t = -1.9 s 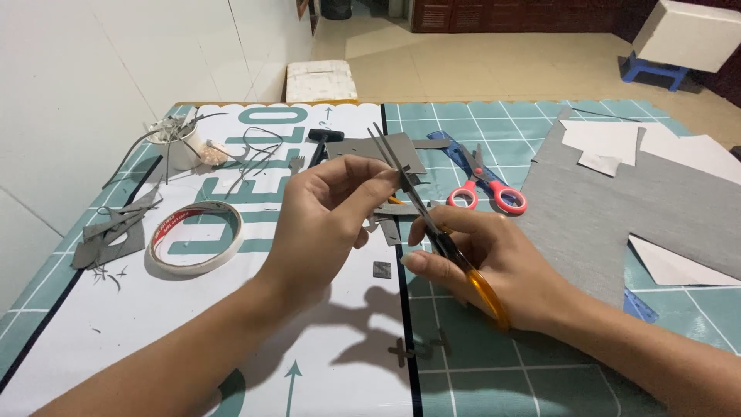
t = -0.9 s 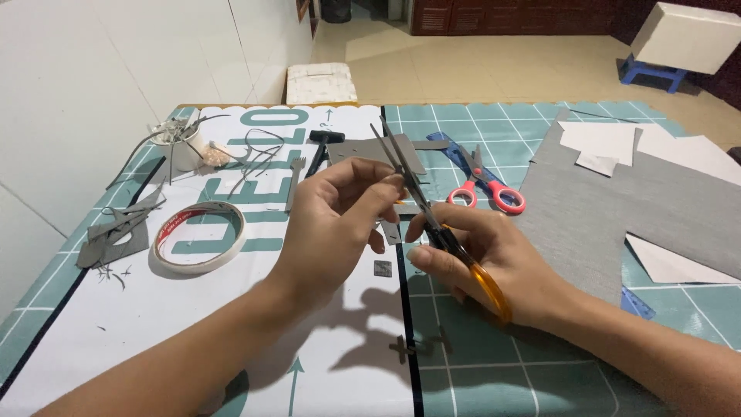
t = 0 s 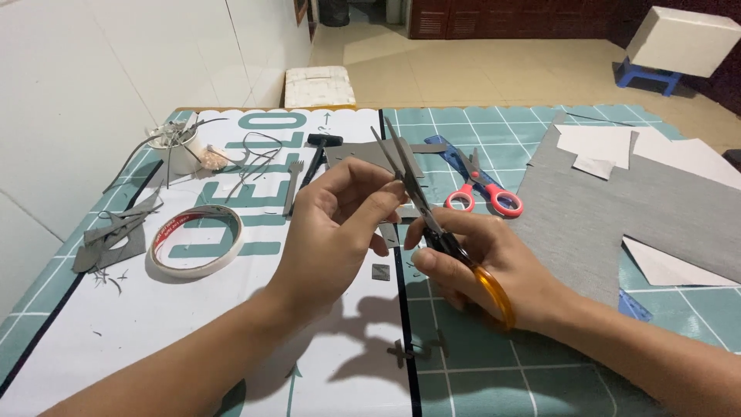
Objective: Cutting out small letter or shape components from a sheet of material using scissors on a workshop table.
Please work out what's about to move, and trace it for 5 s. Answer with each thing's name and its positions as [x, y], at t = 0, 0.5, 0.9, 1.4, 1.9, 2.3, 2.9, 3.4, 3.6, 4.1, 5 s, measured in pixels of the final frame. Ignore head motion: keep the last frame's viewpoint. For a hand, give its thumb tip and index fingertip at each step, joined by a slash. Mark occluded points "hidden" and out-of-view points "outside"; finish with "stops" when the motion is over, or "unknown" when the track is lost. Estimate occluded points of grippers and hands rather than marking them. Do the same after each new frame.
orange-handled scissors: [439, 234] [437, 234] [446, 225] [481, 180] [477, 182] [483, 178] [478, 182] [481, 179] [474, 184] [453, 228] [437, 233]
small grey letter E cutout: [406, 182] [405, 180] [407, 180] [422, 220] [425, 224] [429, 223] [424, 218] [431, 209] [429, 218] [384, 167] [405, 181]
left hand: [399, 189]/[398, 198] [402, 190]/[401, 197] [398, 190]/[399, 191] [417, 225]/[415, 230] [417, 231]/[418, 234] [425, 231]/[427, 230] [422, 224]/[419, 225] [425, 223]/[428, 212] [420, 218]/[422, 214] [372, 171]/[373, 168] [386, 185]/[339, 175]
right hand: [415, 255]/[409, 255] [411, 252]/[408, 255] [426, 238]/[411, 242] [441, 227]/[439, 187] [440, 227]/[440, 193] [441, 219]/[440, 187] [437, 217]/[438, 190] [443, 211]/[442, 187] [432, 218]/[433, 194] [408, 242]/[411, 222] [403, 256]/[393, 237]

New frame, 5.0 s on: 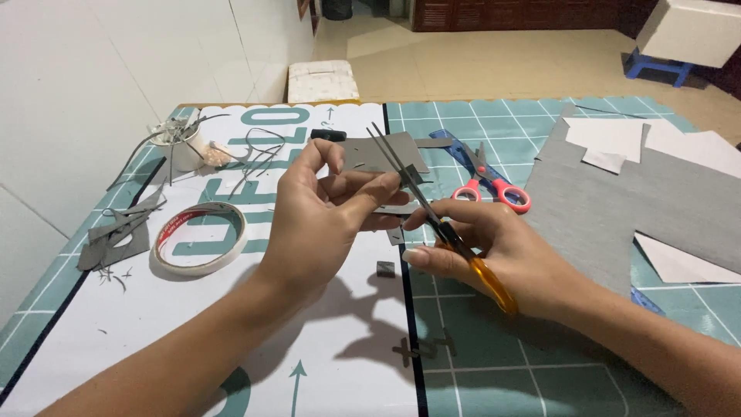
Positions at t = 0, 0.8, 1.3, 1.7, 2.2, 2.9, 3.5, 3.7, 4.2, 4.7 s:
orange-handled scissors: [443, 229] [446, 231] [448, 230] [454, 234] [454, 240] [449, 227] [480, 186] stops
small grey letter E cutout: [410, 176] [417, 181] [415, 180] [412, 183] [410, 186] [383, 159] [427, 229] [430, 233] [434, 228] [434, 229]
left hand: [391, 181]/[343, 171] [402, 185]/[342, 180] [398, 191]/[350, 176] [396, 195]/[343, 167] [398, 200]/[344, 170] [367, 167]/[327, 154] [415, 236]/[384, 208] [421, 238]/[395, 217] [428, 240]/[430, 225] [420, 237]/[423, 229]
right hand: [409, 253]/[398, 233] [414, 255]/[407, 246] [415, 255]/[409, 246] [418, 262]/[415, 254] [418, 267]/[416, 260] [420, 256]/[414, 247] [443, 225]/[439, 199] [440, 231]/[439, 207] [439, 224]/[442, 205] [441, 225]/[444, 204]

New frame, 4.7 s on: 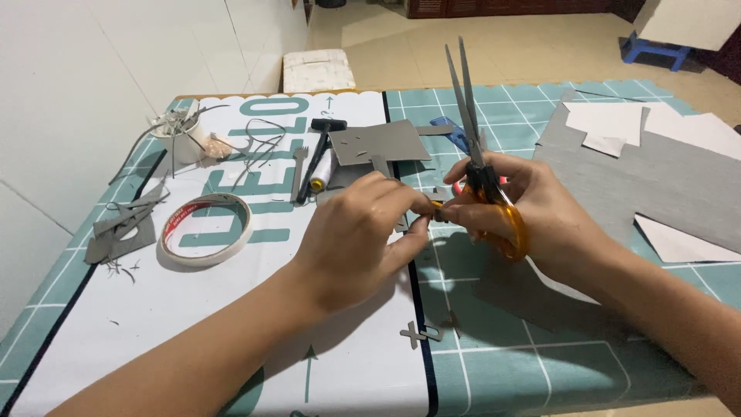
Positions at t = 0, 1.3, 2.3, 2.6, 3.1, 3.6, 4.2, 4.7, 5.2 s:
orange-handled scissors: [480, 174] [465, 193] [476, 176] [466, 200] [455, 211] [451, 215] stops
small grey letter E cutout: [438, 214] [419, 247] [385, 319] stops
small grey square piece: hidden hidden hidden [372, 144] [400, 166] [400, 173] [399, 165] [406, 166] [407, 167]
left hand: [425, 223]/[427, 215] [421, 253]/[415, 240] [402, 261]/[396, 251] [370, 154]/[366, 136] [385, 170]/[395, 153] [395, 175]/[385, 149] [387, 171]/[361, 125] [391, 174]/[372, 128] [391, 174]/[365, 143]
right hand: [445, 210]/[447, 190] [441, 231]/[432, 209] [442, 204]/[443, 205] [432, 225]/[438, 218] [427, 242]/[428, 227] [423, 247]/[420, 228] [421, 242]/[419, 233] stops

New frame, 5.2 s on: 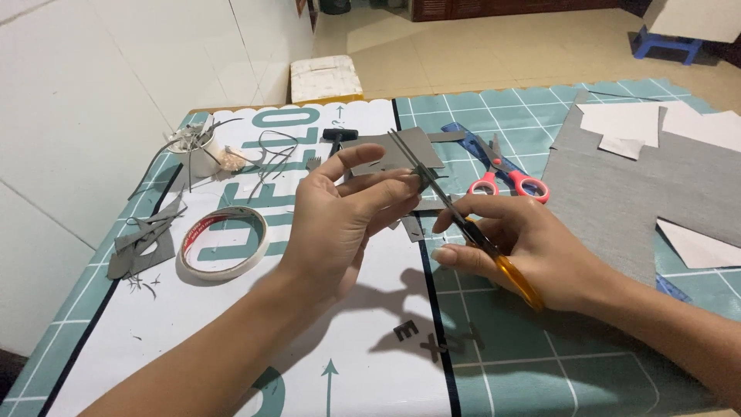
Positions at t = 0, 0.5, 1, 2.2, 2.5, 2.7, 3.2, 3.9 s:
left hand: [410, 185]/[382, 154] [408, 182]/[376, 160] [409, 183]/[354, 169] [405, 178]/[363, 161] [403, 175]/[368, 170] [408, 182]/[372, 176] [409, 183]/[364, 182] [410, 182]/[361, 183]

